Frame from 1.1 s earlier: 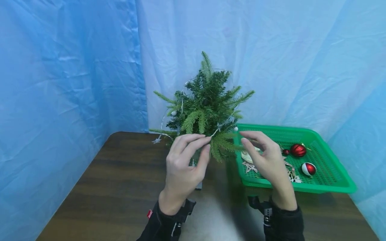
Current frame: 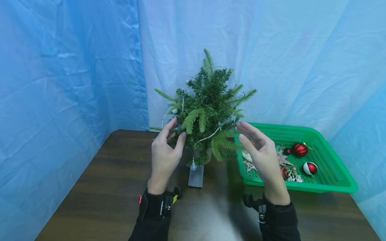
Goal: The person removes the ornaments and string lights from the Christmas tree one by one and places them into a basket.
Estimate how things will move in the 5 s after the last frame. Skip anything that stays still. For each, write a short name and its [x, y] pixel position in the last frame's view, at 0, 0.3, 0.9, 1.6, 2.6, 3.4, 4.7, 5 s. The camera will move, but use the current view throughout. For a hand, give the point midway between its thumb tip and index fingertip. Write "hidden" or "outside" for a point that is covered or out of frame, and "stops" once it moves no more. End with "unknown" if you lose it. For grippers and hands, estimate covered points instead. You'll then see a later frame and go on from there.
white string lights: [206, 137] [206, 137] [206, 138] [200, 145] [203, 144] [206, 142] stops
left hand: [179, 125] [179, 126] [173, 125] [169, 125] [153, 109] [177, 102] [172, 77] [174, 69]
right hand: [238, 129] [233, 127] [220, 132] [213, 141] [218, 137] [217, 138] [232, 127] [230, 129]

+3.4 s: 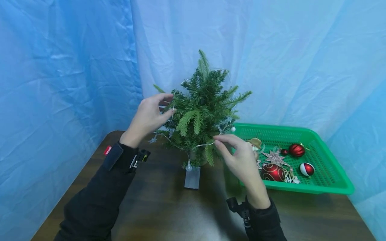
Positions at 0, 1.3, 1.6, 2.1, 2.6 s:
left hand: [173, 103] [166, 79] [167, 70] [173, 79] unknown
right hand: [212, 140] [227, 129] [225, 131] [222, 132] unknown

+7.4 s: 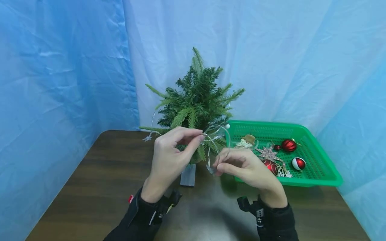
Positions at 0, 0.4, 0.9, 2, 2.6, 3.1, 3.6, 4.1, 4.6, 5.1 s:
white string lights: [211, 140] [208, 142] [202, 143] [198, 146] [198, 146] [198, 147] [196, 147] [193, 153] [192, 157] [196, 162]
left hand: [201, 135] [190, 145] [182, 145] [183, 152] [182, 150] [182, 151] [178, 151] [177, 162] [180, 163] [189, 166]
right hand: [216, 166] [223, 154] [221, 147] [212, 148] [211, 147] [212, 147] [210, 149] [205, 153] [201, 155] [198, 156]

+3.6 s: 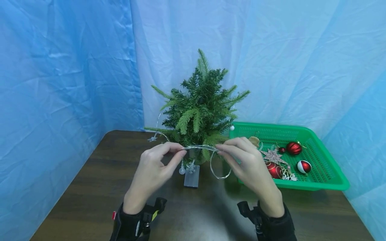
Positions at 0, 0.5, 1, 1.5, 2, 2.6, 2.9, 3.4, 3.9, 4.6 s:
white string lights: [201, 148] [197, 153] [197, 158] [200, 163] [197, 158] [195, 157] [191, 156] [180, 155] [158, 149] [158, 146]
left hand: [183, 152] [182, 162] [184, 164] [194, 167] [190, 164] [192, 161] [187, 157] [173, 151] [153, 144] [153, 137]
right hand: [215, 150] [209, 154] [205, 156] [203, 157] [203, 153] [199, 155] [197, 158] [202, 154] [220, 144] [222, 143]

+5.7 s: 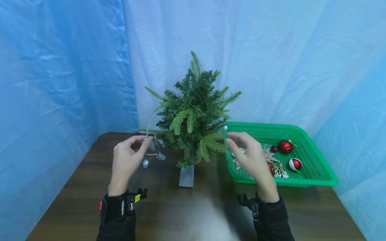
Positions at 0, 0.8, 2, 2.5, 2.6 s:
white string lights: [153, 143] [131, 135] [143, 103] [145, 98] hidden
left hand: [148, 138] [128, 127] [141, 99] [143, 87] unknown
right hand: [224, 138] [234, 134] [228, 105] [226, 104] unknown

